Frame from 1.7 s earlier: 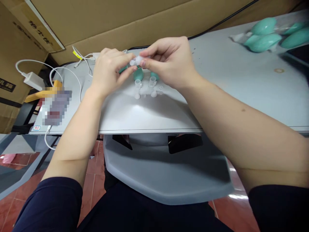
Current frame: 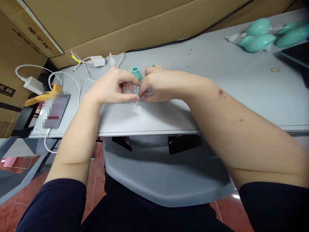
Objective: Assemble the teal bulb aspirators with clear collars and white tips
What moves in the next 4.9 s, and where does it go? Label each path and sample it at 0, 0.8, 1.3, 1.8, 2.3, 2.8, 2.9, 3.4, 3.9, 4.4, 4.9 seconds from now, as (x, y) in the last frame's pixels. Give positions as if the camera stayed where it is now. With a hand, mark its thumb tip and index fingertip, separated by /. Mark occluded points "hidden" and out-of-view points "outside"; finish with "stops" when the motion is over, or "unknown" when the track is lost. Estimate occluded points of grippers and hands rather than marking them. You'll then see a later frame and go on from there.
white nozzle tip: (136, 99) (133, 97) (128, 62) (133, 62) (133, 60) (134, 61) (134, 62) (136, 64) (136, 69) (135, 67) (136, 63)
left hand: (140, 101)/(140, 90) (132, 97)/(132, 97) (128, 59)/(121, 63) (129, 65)/(122, 65) (129, 59)/(123, 63) (133, 65)/(131, 55) (133, 69)/(132, 57) (135, 69)/(134, 61) (138, 74)/(135, 67) (136, 75)/(132, 66) (136, 71)/(132, 63)
right hand: (146, 96)/(148, 103) (145, 95)/(144, 102) (134, 68)/(140, 65) (136, 62)/(138, 62) (138, 63)/(137, 58) (137, 61)/(138, 60) (136, 61)/(137, 61) (134, 64)/(140, 60) (135, 74)/(140, 66) (136, 72)/(139, 66) (137, 58)/(141, 64)

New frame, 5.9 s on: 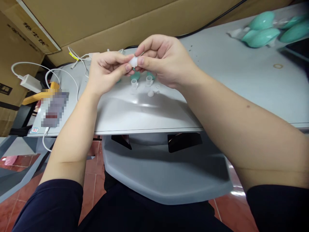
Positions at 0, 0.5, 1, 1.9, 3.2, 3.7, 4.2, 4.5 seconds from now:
clear collar: (134, 84) (134, 84) (134, 84) (135, 83) (134, 66) (134, 65) (134, 66) (134, 56)
white nozzle tip: (134, 62) (135, 63) (128, 81) (133, 96) stops
left hand: (135, 60)/(134, 60) (134, 65)/(134, 62) (132, 83)/(130, 80) (131, 89)/(137, 81) (133, 67)/(133, 58) (131, 68)/(131, 60) (135, 67)/(133, 61) (135, 58)/(132, 50)
right hand: (132, 61)/(138, 56) (132, 61)/(141, 64) (140, 72)/(142, 78) (133, 90)/(145, 90) (134, 62)/(137, 66) (128, 64)/(136, 65) (128, 67)/(137, 66) (129, 66)/(137, 59)

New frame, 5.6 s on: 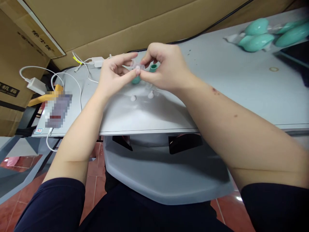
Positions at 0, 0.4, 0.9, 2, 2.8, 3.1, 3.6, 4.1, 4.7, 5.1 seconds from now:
teal bulb: (136, 79) (135, 75) (136, 78) (127, 68) (127, 72) (127, 72) (126, 71) (124, 69) (122, 70) (120, 71)
clear collar: (137, 68) (147, 49) (150, 51) (141, 57) (140, 66) (140, 65) (139, 64) (136, 61) (130, 60) (129, 63)
white nozzle tip: (133, 98) (133, 98) (133, 98) (133, 98) (133, 98) (133, 98) (133, 98) (133, 98) (136, 96) (142, 63)
left hand: (141, 68)/(137, 55) (136, 78)/(135, 62) (137, 74)/(137, 73) (138, 67)/(133, 69) (137, 78)/(134, 71) (137, 77)/(135, 69) (137, 73)/(136, 69) (136, 70)/(134, 65) (135, 71)/(131, 64) (134, 68)/(130, 70)
right hand: (138, 71)/(145, 69) (147, 60)/(152, 41) (137, 59)/(153, 49) (138, 58)/(142, 48) (139, 72)/(139, 61) (138, 71)/(139, 59) (135, 71)/(137, 59) (127, 69)/(135, 59) (136, 97)/(138, 97) (135, 57)/(146, 59)

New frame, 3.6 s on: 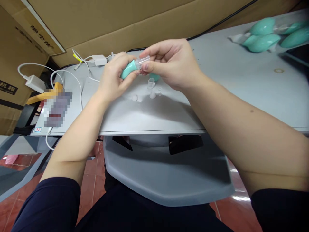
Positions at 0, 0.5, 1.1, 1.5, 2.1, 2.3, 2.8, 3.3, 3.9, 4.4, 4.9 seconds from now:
teal bulb: (129, 70) (126, 68) (124, 69) (123, 70) (126, 72) (126, 72) (126, 71) (126, 74) (135, 76) stops
clear collar: (142, 63) (139, 60) (132, 59) (132, 62) (137, 64) (137, 65) (137, 65) (137, 68) (139, 65) (135, 66) (136, 65)
white nozzle tip: (135, 97) (135, 97) (138, 96) (146, 62) (145, 57) (145, 56) (145, 57) (144, 62) (141, 55) (134, 56) (136, 55)
left hand: (140, 72)/(138, 67) (139, 69)/(136, 64) (137, 70)/(133, 63) (137, 67)/(132, 69) (141, 70)/(137, 72) (141, 70)/(138, 71) (140, 72)/(140, 65) (139, 76)/(141, 65) (144, 69)/(142, 62) (137, 75)/(134, 46) (145, 85)/(154, 77)
right hand: (138, 70)/(140, 58) (130, 68)/(137, 58) (138, 96)/(140, 97) (139, 55)/(149, 57) (139, 56)/(146, 54) (140, 56)/(146, 54) (138, 60)/(145, 56) (142, 67)/(145, 60) (148, 46)/(153, 44) (146, 54)/(153, 58) (163, 93)/(161, 91)

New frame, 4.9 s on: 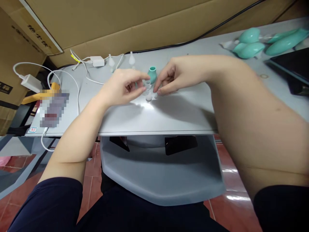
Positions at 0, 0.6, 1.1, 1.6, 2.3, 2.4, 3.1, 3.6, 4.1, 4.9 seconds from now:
white nozzle tip: (149, 97) (149, 98) (143, 89) (145, 75) (144, 71) (145, 71) (145, 70) (146, 71) (146, 75) (149, 76)
left hand: (141, 87)/(150, 80) (145, 98)/(146, 99) (143, 88)/(138, 88) (141, 74)/(132, 78) (141, 72)/(137, 70) (141, 72)/(138, 70) (142, 71)/(137, 72) (141, 73)/(136, 73) (142, 76)/(135, 78) (145, 78)/(140, 76)
right hand: (158, 95)/(157, 93) (159, 95)/(155, 98) (154, 95)/(155, 94) (142, 76)/(153, 73) (141, 73)/(150, 69) (142, 74)/(150, 69) (141, 71)/(151, 69) (144, 73)/(152, 67) (143, 79)/(148, 72) (149, 68)/(156, 67)

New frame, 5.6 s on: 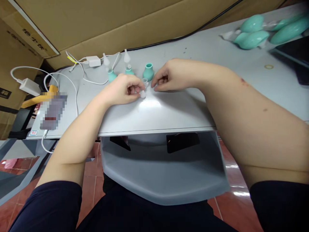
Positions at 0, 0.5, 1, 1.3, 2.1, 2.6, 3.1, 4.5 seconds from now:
clear collar: (146, 84) (147, 83) (143, 73) (143, 72) (141, 71) (141, 73) (140, 74) (142, 70)
left hand: (135, 94)/(143, 92) (139, 87)/(149, 81) (141, 70)/(144, 64) (140, 67)/(142, 63) (143, 66)/(143, 58) (142, 69)/(144, 62) (146, 68)/(146, 63) (145, 71)/(139, 77)
right hand: (153, 90)/(153, 90) (151, 87)/(149, 88) (146, 70)/(146, 69) (145, 71)/(145, 69) (140, 74)/(146, 70) (143, 75)/(147, 73) (136, 78)/(146, 66) (137, 76)/(143, 76)

